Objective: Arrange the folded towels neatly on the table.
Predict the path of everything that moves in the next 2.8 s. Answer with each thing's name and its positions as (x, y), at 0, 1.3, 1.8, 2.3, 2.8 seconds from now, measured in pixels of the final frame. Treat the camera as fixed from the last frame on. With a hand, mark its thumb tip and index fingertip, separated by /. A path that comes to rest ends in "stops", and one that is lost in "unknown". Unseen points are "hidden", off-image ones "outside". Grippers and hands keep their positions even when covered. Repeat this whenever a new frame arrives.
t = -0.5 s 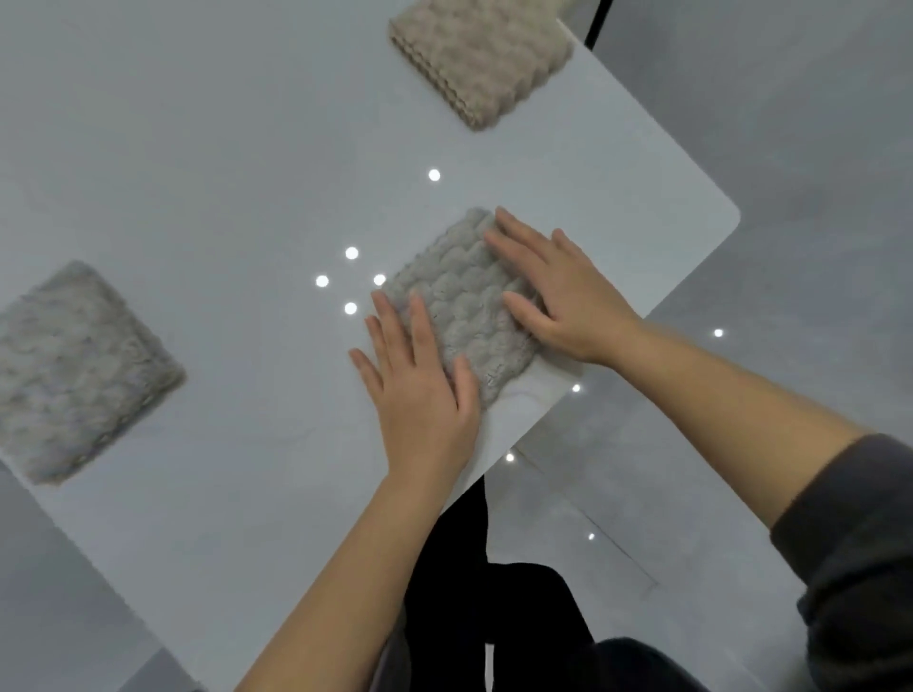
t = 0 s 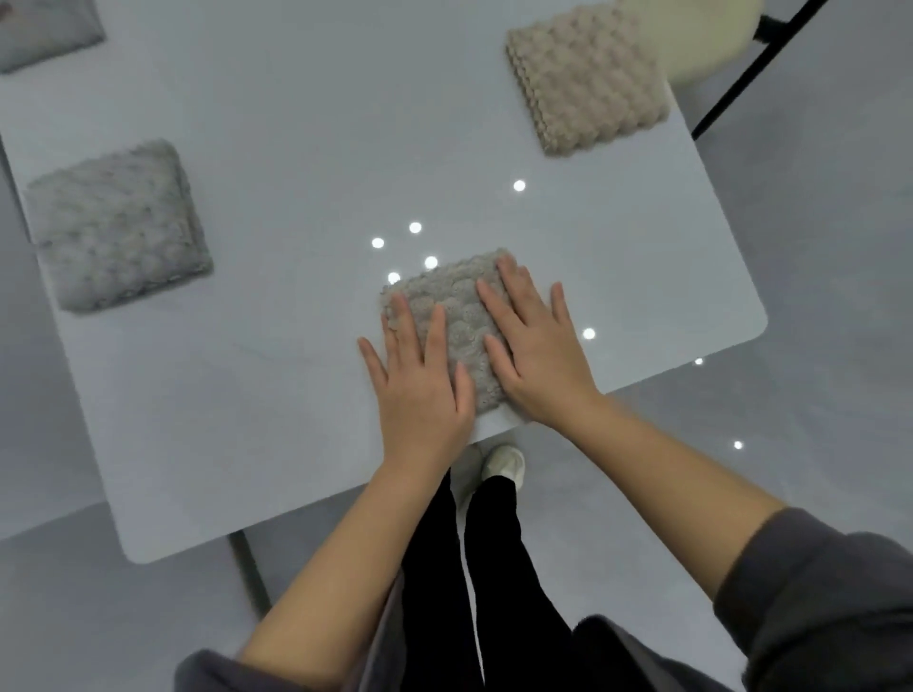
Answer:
folded grey-beige textured towel: (459, 337) (432, 377) (437, 380) (431, 380) (432, 375)
left hand: (456, 360)/(435, 308) (400, 343)/(399, 276) (451, 329)/(477, 291) (425, 385)/(395, 319) (426, 389)/(399, 330)
right hand: (488, 332)/(482, 279) (481, 428)/(438, 396) (443, 419)/(398, 427) (457, 381)/(451, 319) (441, 379)/(436, 318)

